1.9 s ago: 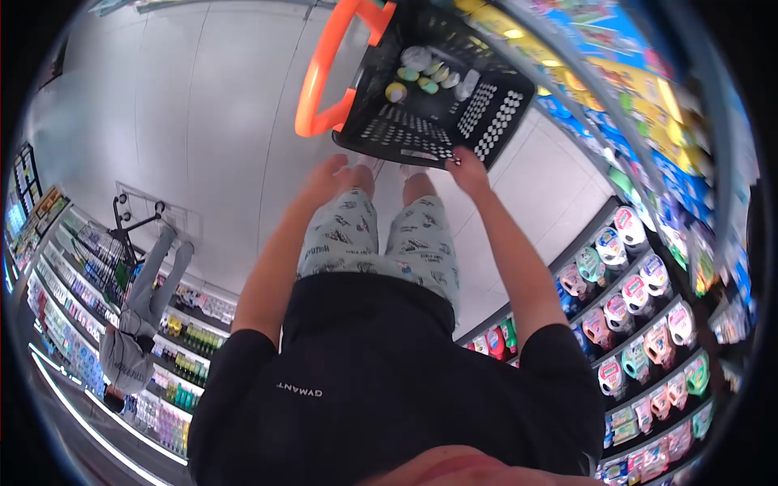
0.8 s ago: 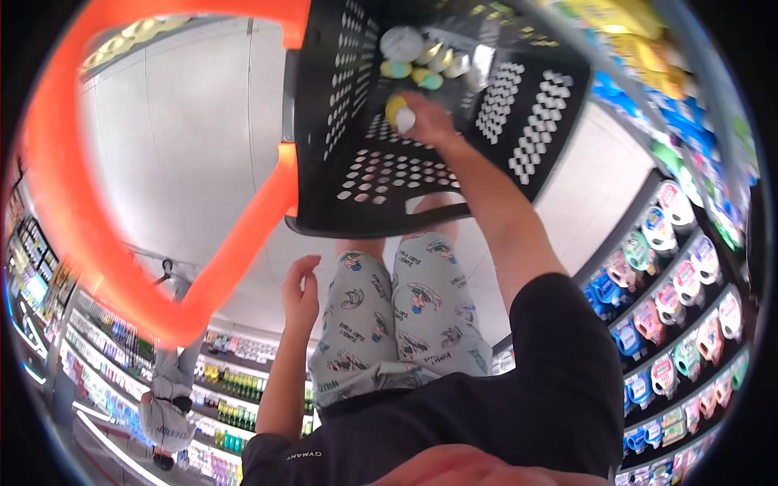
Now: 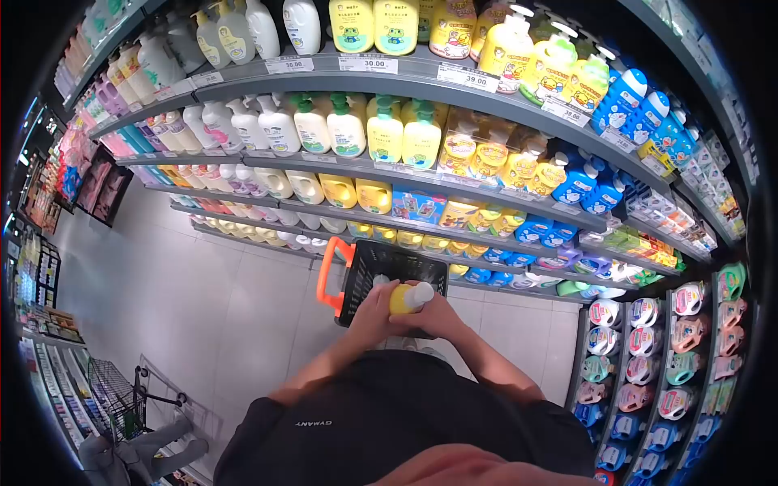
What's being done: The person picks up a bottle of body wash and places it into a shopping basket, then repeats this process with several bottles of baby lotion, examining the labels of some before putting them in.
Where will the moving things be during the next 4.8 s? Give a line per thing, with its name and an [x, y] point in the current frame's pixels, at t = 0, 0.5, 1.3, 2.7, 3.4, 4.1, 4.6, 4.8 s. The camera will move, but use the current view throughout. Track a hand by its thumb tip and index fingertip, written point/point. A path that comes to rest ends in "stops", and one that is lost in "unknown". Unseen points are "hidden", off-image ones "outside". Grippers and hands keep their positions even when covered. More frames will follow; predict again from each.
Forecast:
yellow body wash bottle with white pump: [407, 299] [401, 181] [450, 24] hidden hidden hidden hidden hidden
left hand: [411, 326]/[396, 283] [423, 221]/[402, 152] [475, 44]/[456, 11] [334, 295]/[324, 280] [331, 278]/[329, 281] [303, 278]/[294, 268] [362, 318]/[363, 312] [364, 320]/[366, 314]
right hand: [394, 319]/[403, 290] [466, 319]/[463, 307] [466, 357]/[465, 346] [436, 330]/[441, 328] [435, 413]/[438, 423] [404, 337]/[411, 336] [376, 304]/[383, 294] [374, 303]/[379, 293]

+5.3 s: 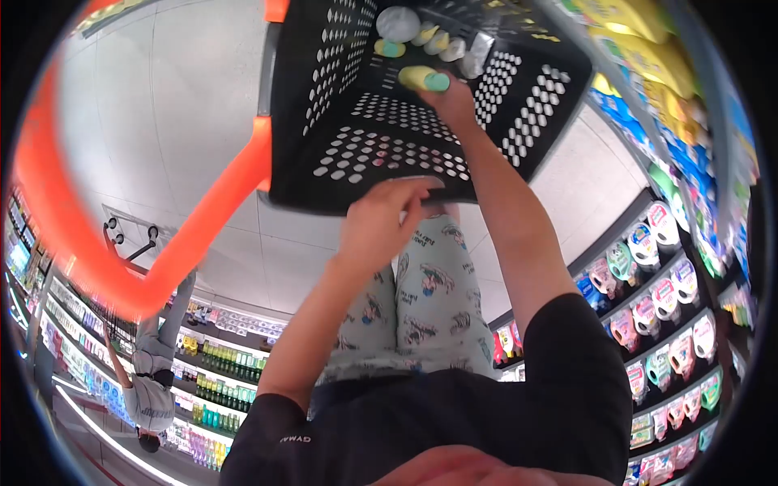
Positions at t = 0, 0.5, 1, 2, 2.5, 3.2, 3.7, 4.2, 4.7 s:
yellow baby lotion bottle with green pump: [422, 79] [617, 362] hidden hidden hidden hidden hidden hidden hidden

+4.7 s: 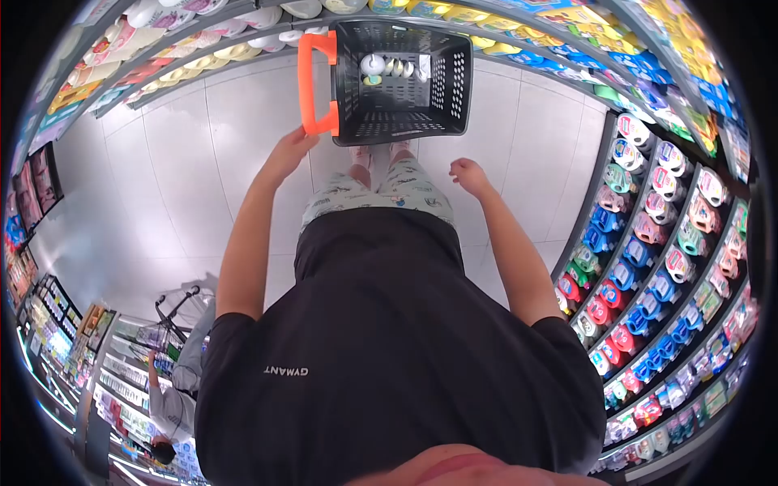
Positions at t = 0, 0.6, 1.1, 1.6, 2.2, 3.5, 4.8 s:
yellow baby lotion bottle with green pump: [372, 80] [372, 80] [366, 83] [376, 93] [430, 109] [546, 62] hidden
left hand: [317, 135]/[315, 128] [370, 88]/[371, 92] [356, 77]/[359, 78] [369, 84]/[378, 85] [429, 143]/[421, 100] [572, 260]/[574, 43] unknown
right hand: [452, 166]/[450, 168] [400, 86]/[397, 92] [371, 83]/[371, 78] [382, 95]/[379, 81] [444, 138]/[449, 104] [641, 316]/[698, 238] unknown

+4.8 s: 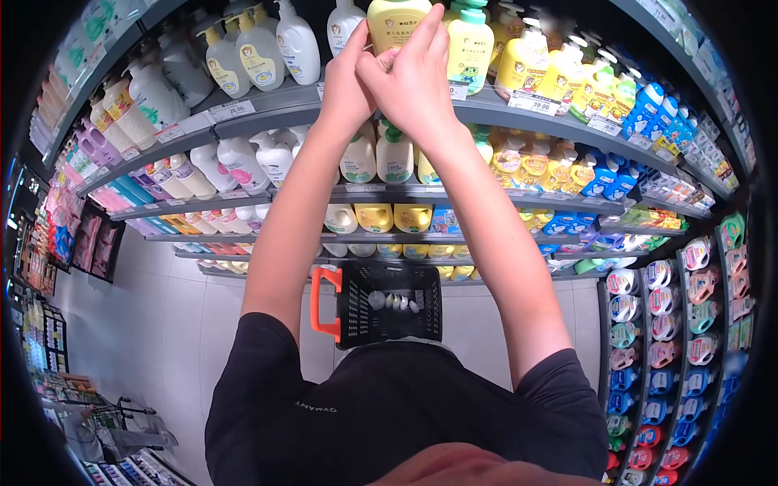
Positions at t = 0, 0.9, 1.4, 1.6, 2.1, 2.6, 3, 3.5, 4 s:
yellow baby lotion bottle with green pump: [399, 24] [413, 42] [413, 40] [413, 43] [414, 62] [414, 62] [414, 62] [414, 62] hidden
left hand: [401, 56]/[382, 23] [416, 70]/[389, 51] [416, 73]/[387, 59] [411, 74]/[377, 49] [400, 257]/[411, 259] [390, 277]/[399, 283] [391, 285]/[404, 293] [391, 285]/[399, 293] [366, 355]/[392, 342]
right hand: [366, 58]/[446, 11] [449, 61]/[502, 41] [445, 64]/[490, 43] [458, 63]/[496, 41] [402, 256]/[386, 259] [390, 272]/[368, 286] [393, 273]/[367, 293] [391, 274]/[372, 292] [388, 323]/[369, 316]

